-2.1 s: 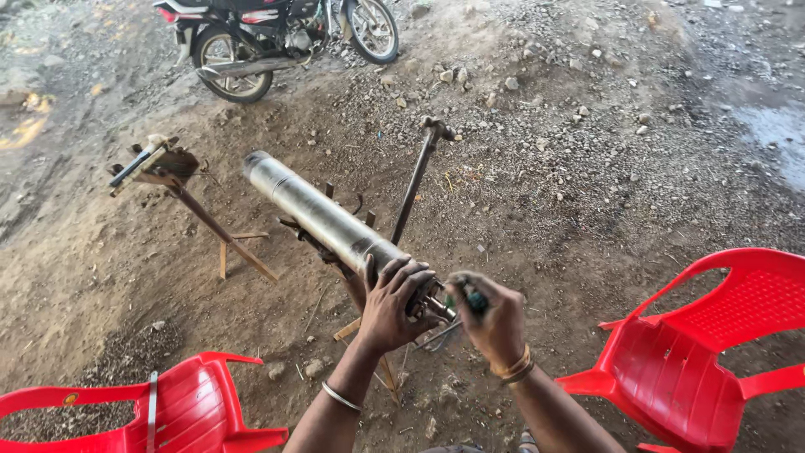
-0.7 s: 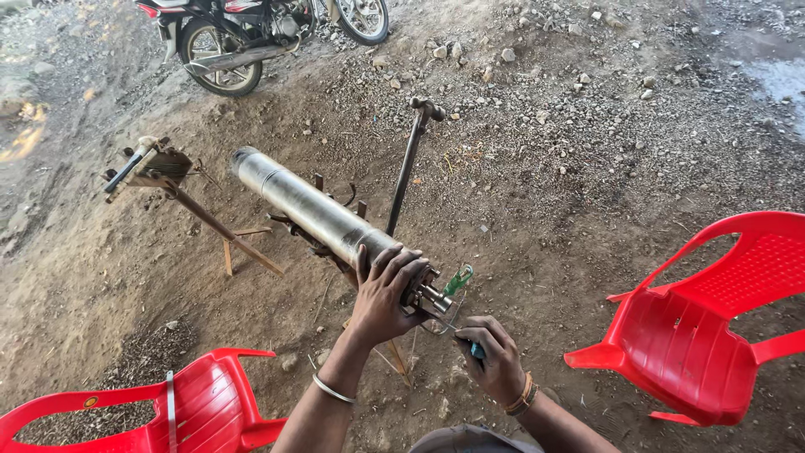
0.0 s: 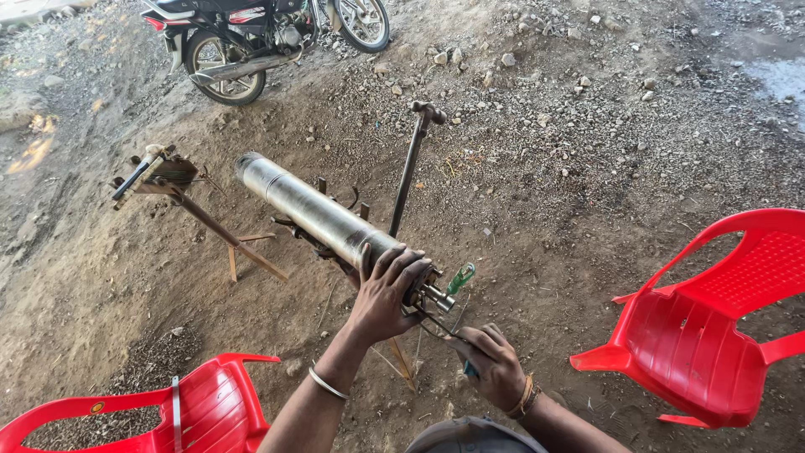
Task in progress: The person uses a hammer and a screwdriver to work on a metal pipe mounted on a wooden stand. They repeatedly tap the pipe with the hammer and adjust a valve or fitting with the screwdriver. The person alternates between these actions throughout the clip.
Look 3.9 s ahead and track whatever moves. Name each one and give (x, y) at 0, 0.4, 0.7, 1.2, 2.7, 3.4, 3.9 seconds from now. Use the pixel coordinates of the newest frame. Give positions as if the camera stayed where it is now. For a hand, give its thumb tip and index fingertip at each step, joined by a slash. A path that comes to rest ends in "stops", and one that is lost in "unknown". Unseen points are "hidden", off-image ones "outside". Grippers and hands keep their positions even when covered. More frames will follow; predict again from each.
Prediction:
blue-handled screwdriver: (462, 356) (462, 354) (466, 346) (466, 351) (461, 353) (468, 358) (499, 349)
left hand: (427, 316)/(425, 259) (428, 320)/(427, 258) (416, 309)/(431, 258) (424, 287)/(430, 253) (416, 285)/(418, 257) (414, 284)/(414, 257) (405, 284)/(398, 268)
right hand: (456, 350)/(451, 337) (453, 345)/(448, 333) (450, 344)/(443, 330) (443, 361)/(474, 370) (443, 357)/(458, 370) (461, 360)/(452, 336) (487, 348)/(482, 333)

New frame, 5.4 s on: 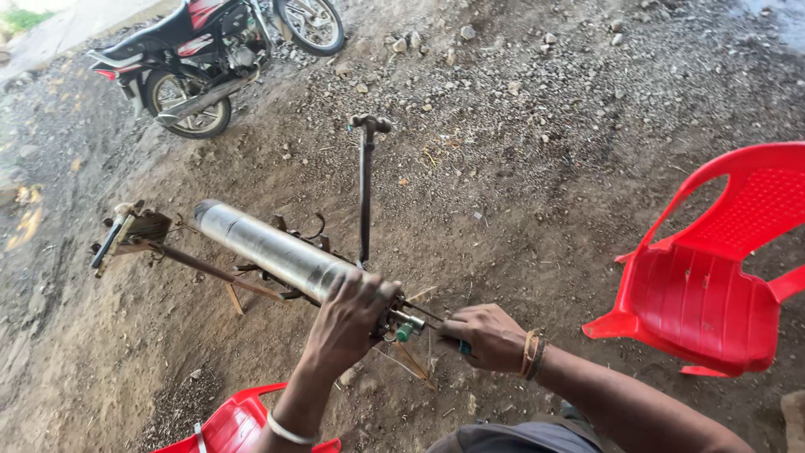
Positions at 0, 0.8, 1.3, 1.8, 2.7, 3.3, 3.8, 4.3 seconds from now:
blue-handled screwdriver: (454, 337) (461, 336) (465, 329) (448, 322) (470, 327) (434, 326) (450, 338) hidden
green-handled crank wrench: (405, 332) (405, 332) (405, 332) (400, 337) (447, 323) (391, 346) stops
left hand: (385, 328)/(394, 279) (402, 329)/(405, 287) (404, 319)/(405, 271) (405, 310)/(404, 271) (406, 300)/(407, 268) (408, 304)/(406, 267) (405, 307)/(406, 268) (409, 302)/(410, 268)
right hand: (441, 344)/(447, 337) (451, 346)/(468, 359) (453, 336)/(472, 341) (420, 333)/(422, 299) (451, 325)/(446, 317) (408, 328)/(425, 339) (422, 348)/(445, 355) outside

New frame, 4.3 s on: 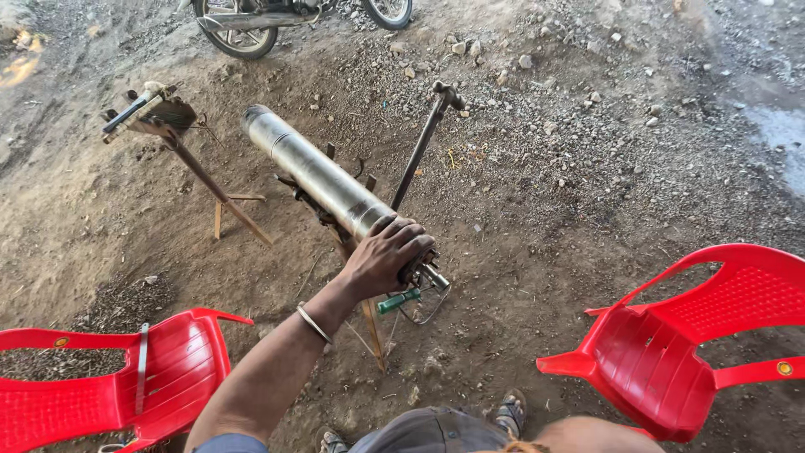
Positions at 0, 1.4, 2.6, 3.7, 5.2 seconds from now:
green-handled crank wrench: (398, 302) (416, 316) (454, 253) (410, 312) (426, 304)
right hand: outside (422, 323)/(409, 328) (460, 272)/(451, 266) (396, 327)/(391, 326) (424, 316)/(434, 310)

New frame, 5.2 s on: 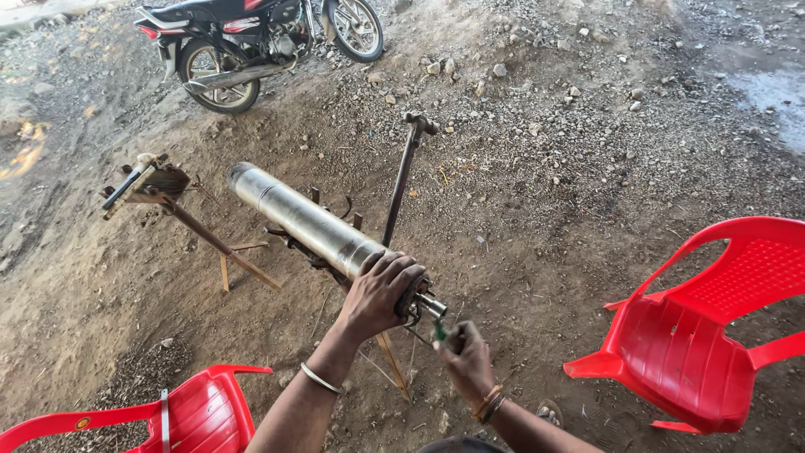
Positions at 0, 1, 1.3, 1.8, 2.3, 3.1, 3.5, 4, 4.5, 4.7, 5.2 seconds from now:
green-handled crank wrench: (439, 331) (457, 293) (436, 337) (418, 354) (412, 349) (409, 338) (450, 274) (447, 300) (437, 323) (438, 324) (421, 364)
left hand: (414, 304)/(420, 266) (415, 304)/(423, 268) (414, 307)/(421, 268) (411, 294)/(407, 273) (409, 301)/(431, 272) (415, 299)/(404, 273) (417, 303)/(411, 272) (414, 331)/(412, 271) (416, 310)/(419, 269) stops
right hand: (439, 344)/(448, 336) (467, 288)/(467, 266) (430, 345)/(425, 338) (418, 340)/(411, 339) (416, 338)/(408, 340) (395, 354)/(408, 316) (456, 250)/(456, 254) (453, 286)/(444, 286) (430, 321)/(434, 307) (430, 307)/(429, 309) (438, 296)/(421, 315)

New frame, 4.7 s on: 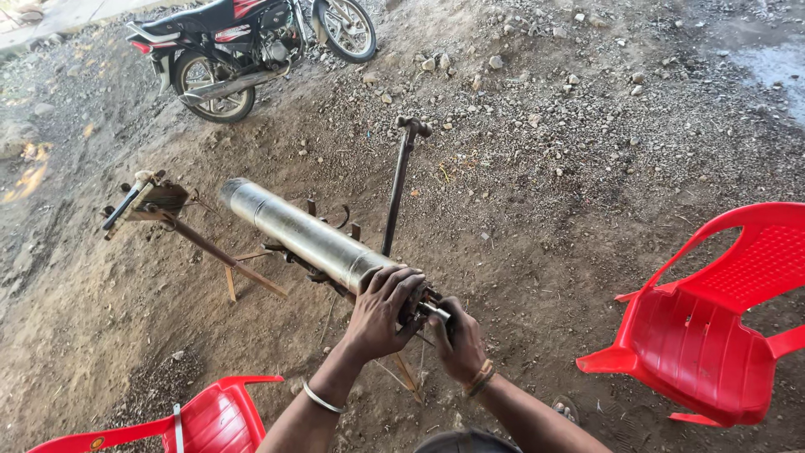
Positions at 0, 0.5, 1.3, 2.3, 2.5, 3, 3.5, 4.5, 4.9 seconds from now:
steel cylindrical pipe (pump body): (314, 243) (318, 243) (317, 242) (326, 245) stops
green-handled crank wrench: (447, 330) (431, 374) (425, 379) (430, 372) (428, 378) (435, 327) (460, 272) (467, 284) (467, 284)
left hand: (424, 316)/(420, 273) (423, 314)/(420, 271) (426, 313)/(422, 270) (443, 365)/(419, 315) (451, 373)/(429, 342) (445, 309)/(435, 324) (465, 260)/(456, 271) (468, 323)/(413, 263) (468, 319)/(413, 259)
right hand: (437, 313)/(437, 315) (445, 301)/(429, 321) (450, 299)/(450, 324) (461, 301)/(435, 314) (462, 301)/(440, 313) (443, 310)/(441, 320) (474, 288)/(466, 283) (486, 252)/(476, 244) (425, 178)/(430, 188)

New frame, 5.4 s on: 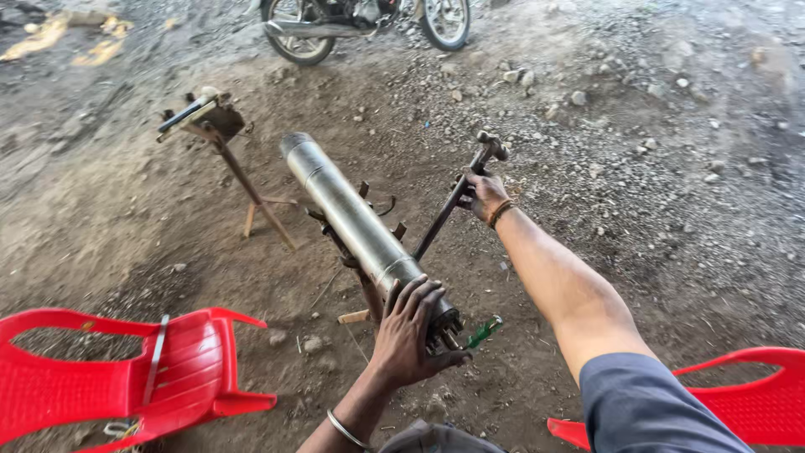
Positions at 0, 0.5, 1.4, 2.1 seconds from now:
long-handled hammer: (460, 189) (549, 229) (491, 315) (483, 317)
left hand: (467, 359)/(438, 284) (463, 368)/(437, 291) (430, 333)/(429, 328) (439, 336)/(416, 318)
right hand: (455, 159)/(454, 162) (518, 213)/(519, 210) (479, 324)/(473, 322) (476, 325)/(468, 315)

